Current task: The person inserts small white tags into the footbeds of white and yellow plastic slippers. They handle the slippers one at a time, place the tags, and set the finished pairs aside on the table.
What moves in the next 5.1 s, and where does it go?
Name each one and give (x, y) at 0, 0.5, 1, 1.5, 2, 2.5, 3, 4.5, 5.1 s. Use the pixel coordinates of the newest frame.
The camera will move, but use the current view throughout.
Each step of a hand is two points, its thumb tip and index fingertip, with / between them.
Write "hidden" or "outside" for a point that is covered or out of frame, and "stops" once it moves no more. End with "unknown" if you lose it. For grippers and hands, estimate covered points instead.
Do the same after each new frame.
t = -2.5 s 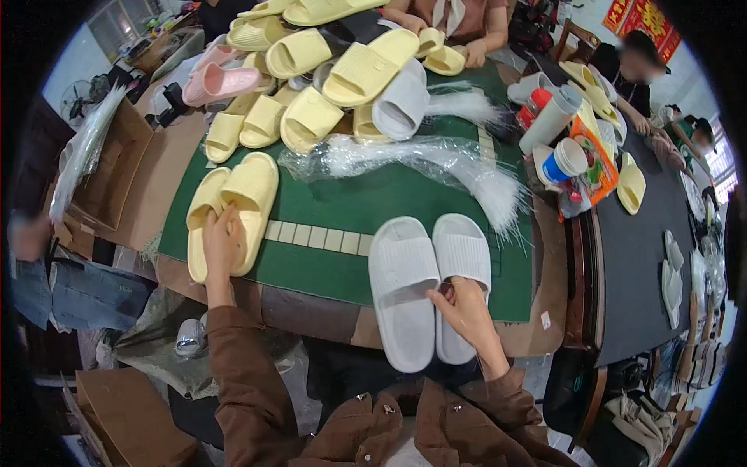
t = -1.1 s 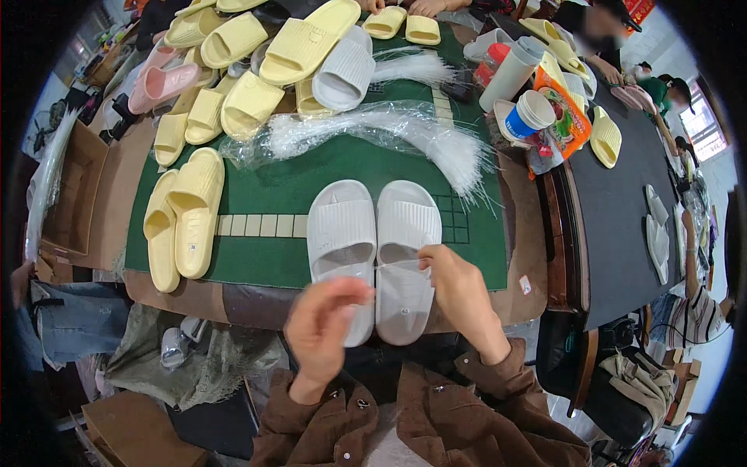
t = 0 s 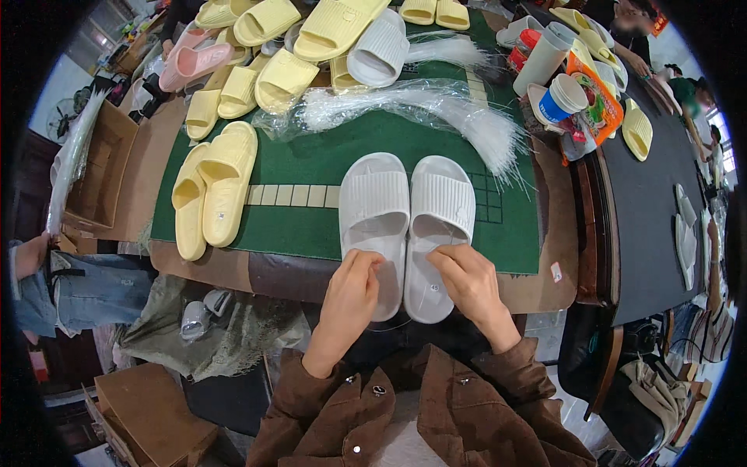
white slipper: (375, 228) (373, 224) (372, 226) (365, 262) (366, 259) (369, 259) (371, 258) (368, 257) (368, 264)
white slipper: (439, 233) (438, 230) (435, 229) (434, 259) (435, 259) (433, 271) stops
thin clear plastic tie: (403, 326) (411, 297) (405, 211) (400, 272) (407, 265) (405, 245) (405, 194) (399, 189) (398, 185)
left hand: (370, 269)/(377, 258) (408, 245)/(380, 209) (414, 216)/(398, 227) (422, 294)/(384, 261) (420, 267)/(391, 260) (416, 257)/(393, 246) (416, 250)/(395, 249) (415, 248)/(395, 231) (413, 290)/(392, 263)
right hand: (445, 270)/(437, 258) (435, 249)/(438, 227) (418, 234)/(417, 223) (419, 274)/(417, 250) (422, 268)/(416, 248) (455, 282)/(442, 277) (414, 174)/(417, 171) (390, 175)/(384, 167) (410, 166)/(403, 163)

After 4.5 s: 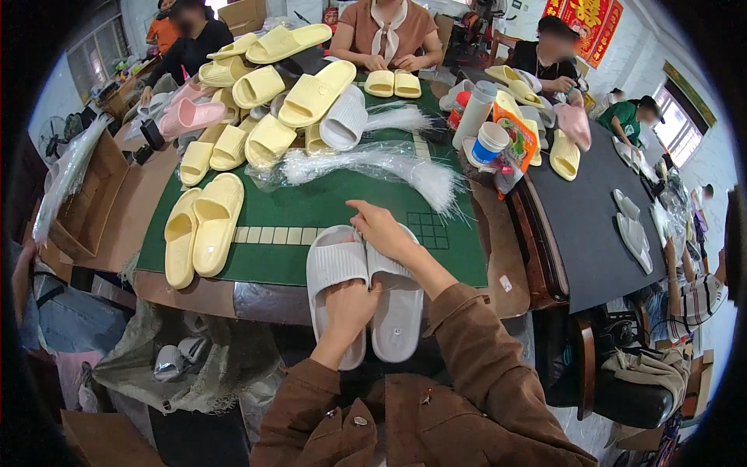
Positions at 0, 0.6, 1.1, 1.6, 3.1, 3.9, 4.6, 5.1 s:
white slipper: (337, 292) (339, 290) (341, 302) (341, 302) (341, 302) (341, 302) (339, 302) (354, 302)
left hand: (378, 278)/(359, 267) (379, 306)/(359, 284) (355, 224)/(354, 216) (349, 222)/(349, 221) (360, 224)/(359, 223) (353, 226)/(355, 224) (358, 228)/(357, 226) (356, 231)/(360, 223)
right hand: (353, 219)/(348, 213) (369, 211)/(363, 209) (363, 215)/(359, 207) (360, 217)/(358, 211) (377, 213)/(375, 214) (379, 214)/(377, 210) (372, 211)/(364, 208) (571, 183)/(559, 170)

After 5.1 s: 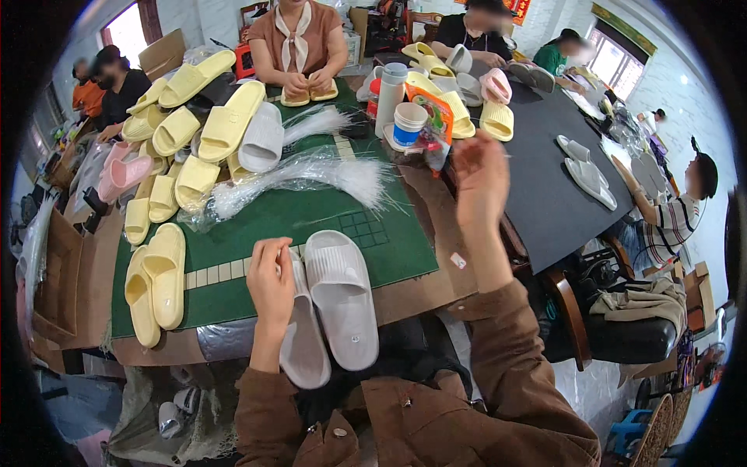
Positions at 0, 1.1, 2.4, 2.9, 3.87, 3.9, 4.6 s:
white slipper: (301, 321) (286, 307) (165, 296) stops
white slipper: (341, 298) (343, 296) (200, 282) (198, 285) (200, 275) stops
yellow slipper: (459, 116) (459, 116) (459, 116) (453, 99) (498, 151) (494, 150) (488, 157)
yellow slipper: (496, 119) (496, 119) (496, 119) (496, 119) (496, 119) (496, 119) (529, 192)
left hand: (286, 251)/(288, 243) (337, 332)/(321, 303) (178, 288)/(176, 273) (180, 294)/(176, 282) (189, 302)/(181, 279) (189, 304)/(179, 280) (188, 310)/(181, 289)
right hand: (495, 143)/(479, 133) outside (529, 133)/(525, 133) (477, 123)/(482, 117) (511, 169)/(522, 140) (511, 164)/(519, 137) (514, 156)/(530, 153)

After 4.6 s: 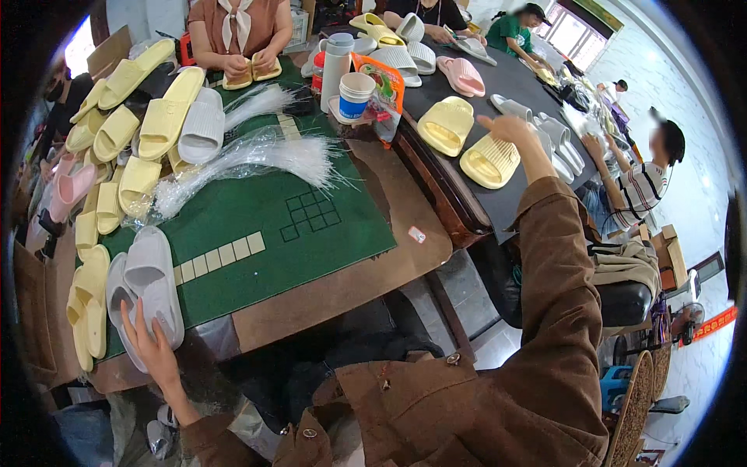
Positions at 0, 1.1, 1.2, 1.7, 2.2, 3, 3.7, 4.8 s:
yellow slipper: (446, 125) (261, 289) (256, 290) (254, 289) (257, 294) (243, 299) (243, 299) (253, 291)
yellow slipper: (491, 159) (300, 263) (296, 265) (301, 270) (306, 276) stops
thin clear plastic tie: hidden hidden hidden hidden hidden (330, 349) (325, 355) (293, 303)
left hand: (148, 322)/(137, 300) (230, 330)/(218, 301) (238, 332)/(226, 304) (243, 284)/(224, 255) (244, 285)/(227, 260) (261, 367)/(259, 360) (280, 315)/(270, 306) (289, 278)/(265, 266)
right hand: (474, 123)/(490, 120) (292, 262)/(277, 261) (291, 269)/(278, 266) (313, 250)/(307, 206) (332, 251)/(329, 222) (445, 200)/(421, 198) (323, 288)/(316, 282) (287, 285)/(288, 266)

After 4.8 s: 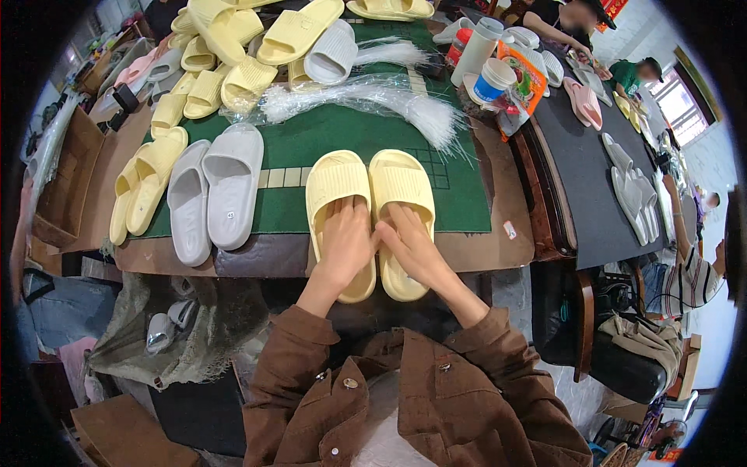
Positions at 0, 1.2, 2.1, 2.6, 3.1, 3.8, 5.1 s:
yellow slipper: (403, 222) (403, 237) (403, 237) (400, 233) (391, 236) (394, 236) (398, 234)
white slipper: (629, 205) (629, 205) (629, 205) (629, 205) (625, 202) (572, 202) (531, 234)
white slipper: hidden hidden hidden (620, 160) (620, 160) (610, 177) (551, 213)
thin clear plastic tie: (375, 248) (354, 160) (380, 162) hidden hidden hidden hidden
left hand: (379, 223)/(358, 202) (390, 233)/(361, 217) (380, 229)/(363, 215) (376, 231)/(353, 210) (362, 240)/(343, 220) (368, 236)/(348, 215) (377, 227)/(365, 209)
right hand: (380, 228)/(385, 210) (356, 156)/(363, 152) (407, 129)/(397, 134) (619, 182)/(610, 177) (627, 207)/(636, 215) (578, 219)/(585, 222) (546, 211)/(538, 197)

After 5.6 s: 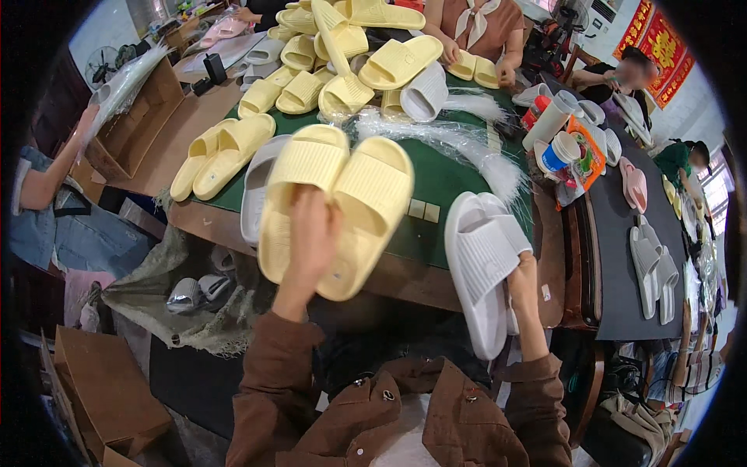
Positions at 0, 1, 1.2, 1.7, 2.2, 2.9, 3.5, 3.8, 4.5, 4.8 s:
yellow slipper: (301, 201) (226, 172) stops
yellow slipper: (364, 216) (262, 165) stops
white slipper: (479, 274) (438, 268) (412, 261) (400, 262) (405, 268) (405, 263) stops
white slipper: (509, 251) (487, 258) (467, 258) (453, 260) (458, 265) (458, 269) (458, 269) (458, 269) (466, 267) (464, 266)
thin clear plastic tie: hidden hidden hidden hidden hidden (529, 313) (515, 327) (479, 340) (432, 313) (429, 295)
left hand: (335, 210)/(327, 203) (260, 176)/(238, 153) (357, 214)/(350, 184) (418, 244)/(421, 220) (433, 253)/(432, 229) (488, 343)/(498, 337) (396, 310)/(405, 301) (391, 309)/(394, 297) (435, 282)/(422, 254) (448, 281)/(421, 236)
right hand: (502, 256)/(498, 241) (464, 255)/(471, 264) (439, 250)/(443, 260) (456, 273)/(458, 257) (485, 265)/(488, 233) (576, 295)/(564, 287) (602, 302)/(611, 273) (582, 294)/(587, 279) (462, 273)/(460, 260) (448, 257)/(453, 254)

